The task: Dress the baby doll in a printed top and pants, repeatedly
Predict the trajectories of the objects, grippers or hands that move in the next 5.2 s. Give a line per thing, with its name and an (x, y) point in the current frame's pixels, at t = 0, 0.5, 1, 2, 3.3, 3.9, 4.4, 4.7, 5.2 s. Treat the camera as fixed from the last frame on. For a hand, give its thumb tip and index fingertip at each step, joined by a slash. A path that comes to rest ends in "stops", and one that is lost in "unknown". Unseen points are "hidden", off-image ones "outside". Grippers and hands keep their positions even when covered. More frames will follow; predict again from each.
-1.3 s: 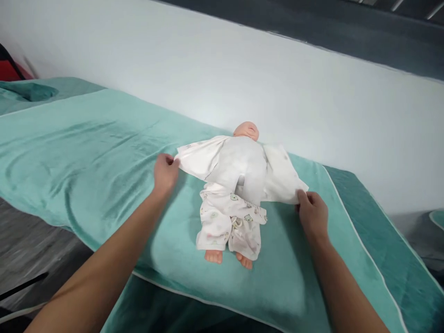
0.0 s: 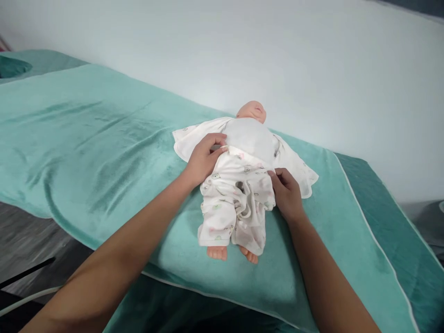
white printed baby pants: (237, 199) (232, 196) (237, 197) (239, 199) (239, 190) stops
left hand: (226, 148)/(224, 149) (226, 148)/(219, 152) (220, 172)/(224, 160) (231, 157)/(233, 162) (226, 131)/(219, 135) (227, 125)/(223, 128) (242, 123)/(234, 125) (233, 126)/(231, 124) (226, 138)/(230, 136)
right hand: (267, 171)/(269, 179) (260, 187)/(265, 182) (263, 176)/(265, 175) (259, 179)/(256, 184) (272, 155)/(273, 159) (270, 143)/(270, 149) (267, 135)/(270, 143) (266, 137)/(269, 140) (271, 151)/(266, 149)

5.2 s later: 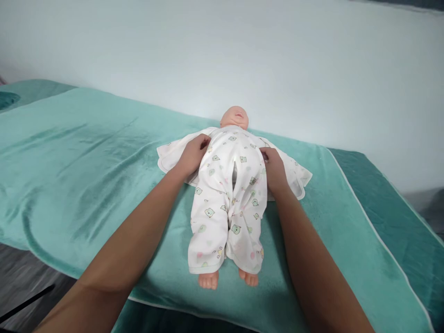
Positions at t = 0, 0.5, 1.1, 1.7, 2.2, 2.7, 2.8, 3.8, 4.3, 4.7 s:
white printed baby pants: (230, 199) (232, 196) (234, 195) (232, 194) (229, 193) (219, 194) (218, 194) (222, 203) stops
left hand: (210, 148)/(214, 145) (209, 161)/(211, 157) (211, 160)/(217, 156) (212, 158)/(219, 149) (209, 153)/(217, 150) stops
right hand: (257, 156)/(253, 154) (252, 173)/(251, 165) (253, 162)/(249, 156) (254, 159)/(249, 158) (252, 163)/(252, 159) (245, 161)/(246, 157) (244, 162)/(245, 157) (255, 160)/(251, 155) (248, 163)/(247, 156) (249, 163)/(246, 157)

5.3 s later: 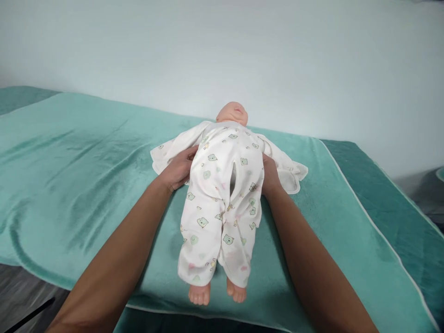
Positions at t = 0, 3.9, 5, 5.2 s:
left hand: (207, 160)/(210, 146) (152, 207)/(159, 190) (208, 134)/(210, 135) (217, 135)/(215, 140)
right hand: (249, 159)/(245, 160) (254, 196)/(248, 190) (243, 133)/(245, 133) (233, 135)/(241, 137)

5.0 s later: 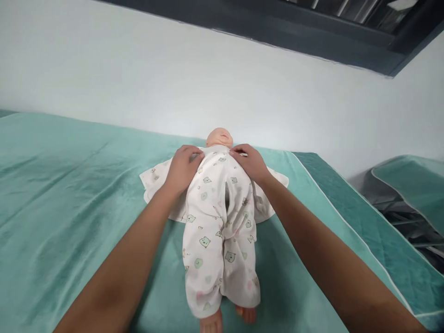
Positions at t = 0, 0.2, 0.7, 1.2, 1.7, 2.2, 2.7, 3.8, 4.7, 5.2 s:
white printed baby pants: (221, 227) (220, 229) (219, 223) (220, 223) (223, 231) (222, 236) (222, 239) (226, 245) stops
left hand: (202, 156)/(203, 156) (210, 156)/(207, 160) (201, 155)/(206, 151) (185, 267)/(191, 246) (179, 313)/(183, 304) outside (160, 326)/(166, 309) (200, 209)/(205, 202) (177, 212)/(186, 210) (189, 217)/(192, 217)
right hand: (233, 153)/(234, 153) (224, 156)/(231, 156) (232, 151)/(230, 152) (255, 294)/(253, 274) (280, 322)/(275, 327) (218, 321)/(207, 316) (250, 322)/(249, 315) (255, 222)/(250, 224) (255, 224)/(250, 228) (255, 225)/(253, 231)

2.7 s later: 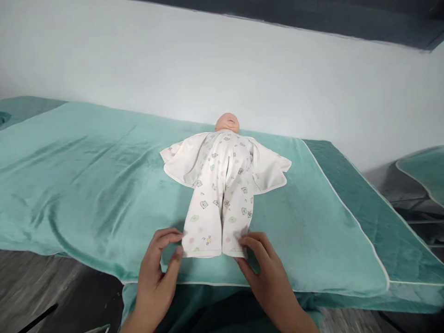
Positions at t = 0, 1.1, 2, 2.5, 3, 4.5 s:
left hand: (177, 245)/(181, 236) (208, 180)/(212, 176) (190, 181)/(197, 180) (199, 186)/(201, 187) (177, 172)/(170, 168) (223, 130)/(223, 135)
right hand: (240, 254)/(238, 247) (253, 194)/(250, 196) (253, 195)/(249, 199) (253, 196)/(251, 201) (277, 174)/(281, 176) (232, 135)/(238, 138)

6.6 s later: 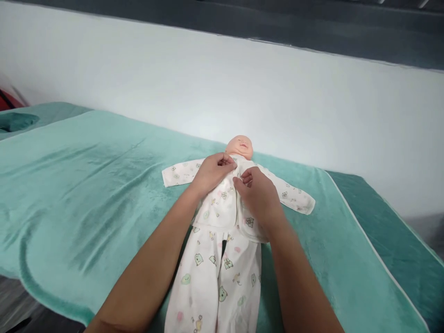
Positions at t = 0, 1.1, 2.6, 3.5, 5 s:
left hand: (237, 165)/(235, 166) (241, 173)/(239, 177) (230, 197)/(229, 196) (238, 192)/(236, 187) (236, 194)/(239, 187)
right hand: (237, 178)/(242, 180) (241, 176)/(243, 174) (240, 190)/(248, 197) (237, 185)/(243, 195) (239, 180)/(238, 186)

